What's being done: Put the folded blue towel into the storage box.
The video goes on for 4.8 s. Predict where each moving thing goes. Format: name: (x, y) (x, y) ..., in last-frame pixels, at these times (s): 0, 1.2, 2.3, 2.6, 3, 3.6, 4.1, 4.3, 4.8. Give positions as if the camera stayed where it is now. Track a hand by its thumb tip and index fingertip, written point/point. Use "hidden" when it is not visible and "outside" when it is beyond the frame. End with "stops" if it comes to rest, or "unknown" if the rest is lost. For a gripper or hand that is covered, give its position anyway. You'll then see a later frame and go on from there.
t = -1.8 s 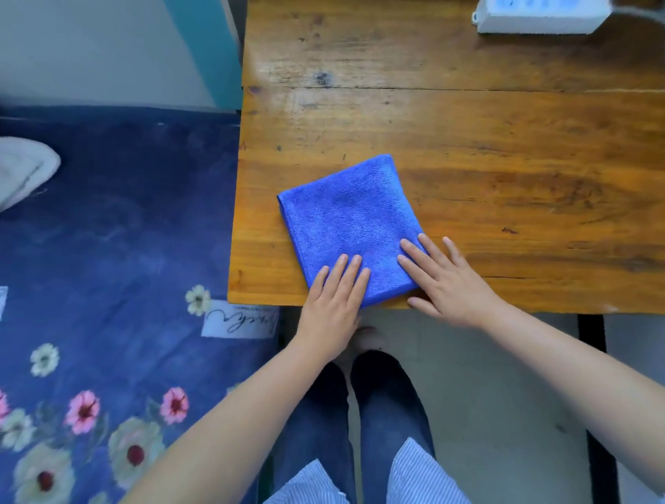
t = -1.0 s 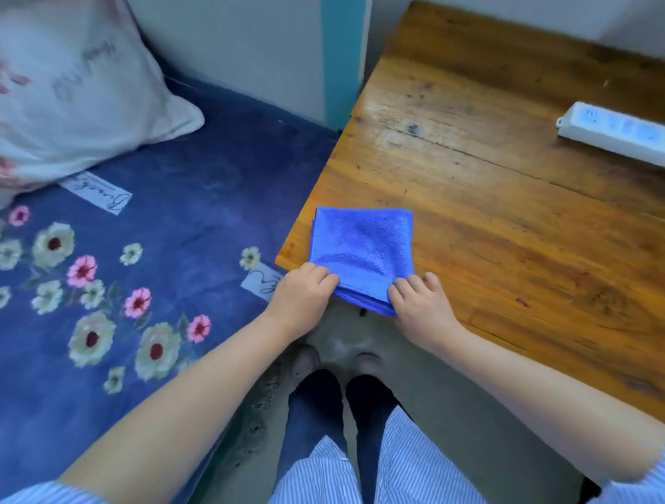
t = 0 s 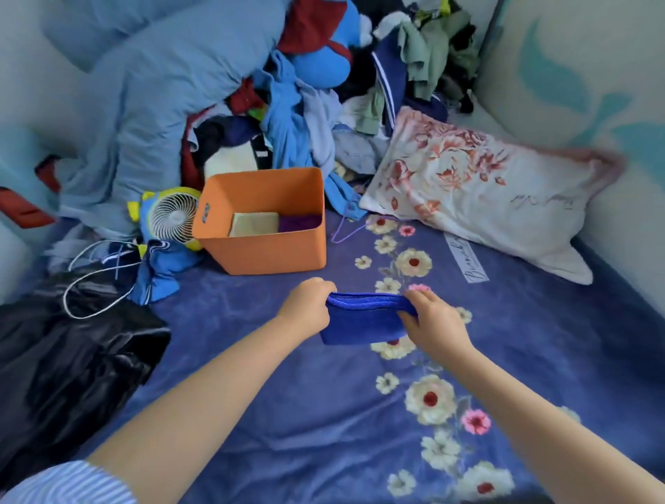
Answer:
blue folded towel: (366, 317) (269, 183) (296, 231) (297, 237) (298, 234) (296, 233) (294, 227) stops
left hand: (314, 301)/(330, 302) (245, 177)/(243, 173) (286, 227)/(281, 230) (283, 223)/(276, 225) (281, 226)/(278, 228) (280, 228)/(287, 227) (277, 226)/(282, 210) (266, 208)/(272, 202) (237, 149)/(239, 142)
right hand: (400, 305)/(402, 291) (287, 169)/(286, 166) (310, 235)/(310, 237) (308, 221)/(309, 216) (308, 213)/(310, 208) (299, 230)/(305, 216) (296, 220)/(302, 212) (291, 200)/(297, 195) (294, 134)/(298, 132)

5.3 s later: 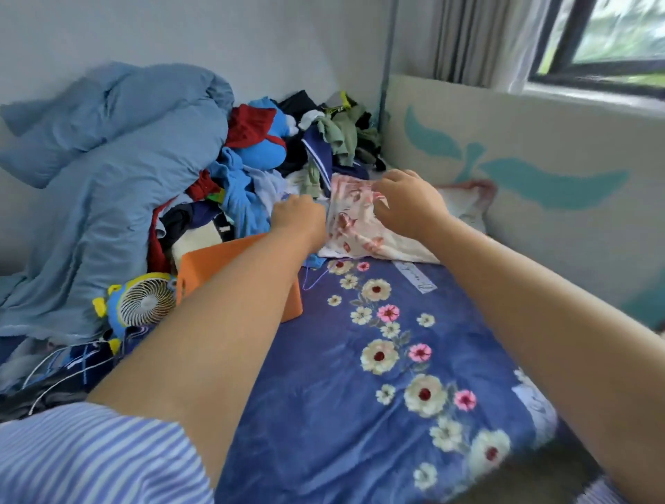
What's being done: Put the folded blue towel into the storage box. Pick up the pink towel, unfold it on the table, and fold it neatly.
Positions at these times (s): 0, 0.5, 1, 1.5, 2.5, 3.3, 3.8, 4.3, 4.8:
left hand: (310, 219)/(308, 213) outside unknown
right hand: (376, 194)/(372, 185) outside unknown

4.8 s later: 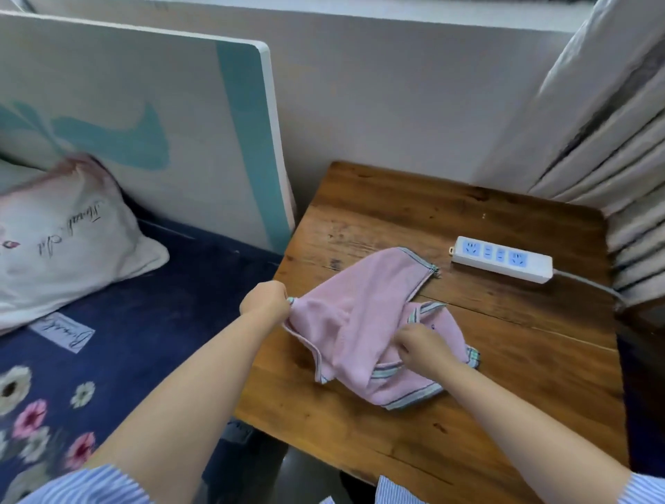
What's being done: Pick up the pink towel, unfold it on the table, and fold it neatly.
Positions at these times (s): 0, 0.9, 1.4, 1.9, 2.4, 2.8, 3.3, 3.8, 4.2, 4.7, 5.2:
pink towel with striped edges: (370, 327) (379, 328) (375, 327) (371, 327) (381, 278) (381, 165) (384, 164) (385, 149) (365, 292) (345, 347) (348, 351)
left hand: (284, 301)/(282, 305) (272, 342)/(275, 337) (266, 356)/(270, 362) (272, 311)/(271, 319) (300, 154)/(302, 161) (262, 85)/(266, 95) (287, 66)/(282, 66) (294, 111)/(296, 123) (276, 295)/(277, 291) (247, 387)/(240, 390) (303, 281)/(303, 285)
right hand: (401, 339)/(401, 349) (485, 386)/(476, 391) (412, 380)/(414, 383) (471, 339)/(465, 334) (512, 148)/(504, 154) (561, 95)/(548, 109) (535, 46)/(526, 52) (499, 127)/(494, 137) (446, 353)/(446, 362) (421, 469)/(419, 473) (437, 323)/(435, 333)

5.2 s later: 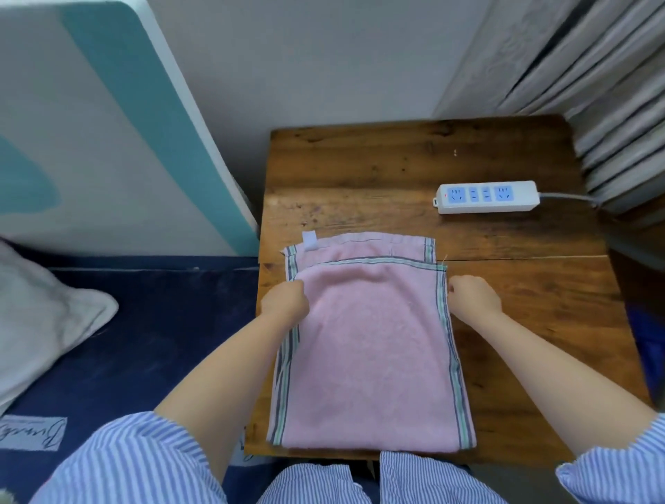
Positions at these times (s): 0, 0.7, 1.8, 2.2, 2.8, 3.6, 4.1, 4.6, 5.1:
pink towel with striped edges: (370, 348) (371, 331) (365, 328) (365, 327) (367, 330) (362, 329) (361, 335) (364, 240) (381, 167)
left hand: (296, 292)/(296, 295) (305, 283)/(295, 274) (316, 257)/(312, 257) (310, 261)/(305, 261) (298, 250)/(294, 252) (290, 247)/(286, 249) (279, 243)/(274, 240) (246, 144)/(216, 149) outside/(177, 9)
right hand: (449, 288)/(449, 299) (430, 250)/(426, 252) (422, 250)/(416, 246) (413, 252)/(409, 248) (417, 253)/(413, 242) (415, 257)/(421, 259) (437, 249)/(446, 246) (525, 163)/(530, 160) outside

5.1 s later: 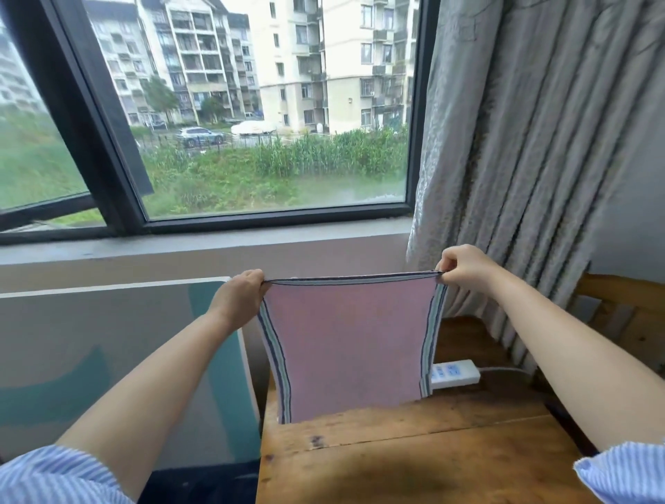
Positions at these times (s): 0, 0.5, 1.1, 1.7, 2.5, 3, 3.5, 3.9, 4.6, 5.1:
pink towel with striped edges: (351, 345) (342, 313) (348, 361) (329, 324) (354, 497) outside outside outside outside outside
left hand: (266, 278)/(257, 286) (254, 236)/(240, 239) (260, 297)/(255, 298) (240, 316)/(246, 313) outside outside (319, 444)/(313, 436) (303, 440)/(287, 421) (291, 426)/(290, 430) outside
right hand: (443, 279)/(446, 277) (439, 229)/(425, 224) (421, 284)/(415, 289) (404, 303)/(398, 302) outside outside (362, 444)/(358, 425) (387, 431)/(387, 409) (395, 413)/(396, 414) (439, 491)/(430, 486)

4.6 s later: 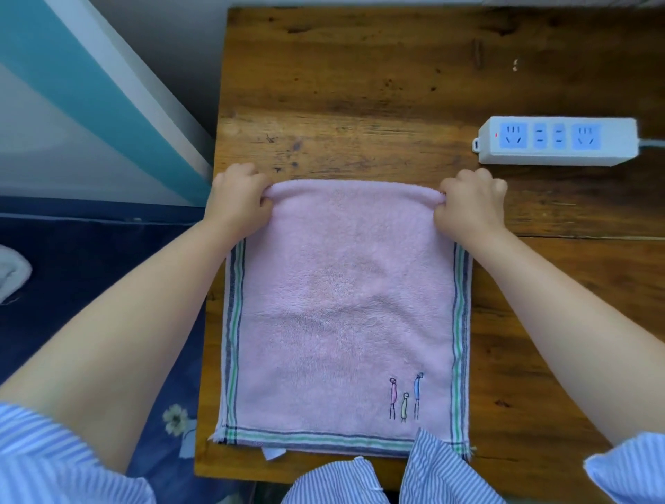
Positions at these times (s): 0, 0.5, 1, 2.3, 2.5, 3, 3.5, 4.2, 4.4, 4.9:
pink towel with striped edges: (348, 314) (343, 374) (344, 409) (341, 397) (341, 397) (341, 397) (341, 397) (355, 396) (361, 425) (300, 437)
left hand: (260, 188)/(259, 191) (222, 325)/(233, 318) (198, 455)/(217, 455) (317, 365)/(313, 316) (290, 343)/(278, 303) (251, 347)/(233, 309) (280, 424)/(266, 367) (358, 416)/(344, 367) (338, 406)/(332, 371) (221, 372)/(249, 385)
right hand: (443, 194)/(444, 194) (490, 342)/(478, 332) (479, 469)/(468, 462) (341, 357)/(344, 316) (383, 353)/(391, 306) (458, 386)/(481, 338) (440, 431)/(466, 398) (491, 429)/(487, 414) (492, 426)/(485, 417) (297, 494)/(281, 464)

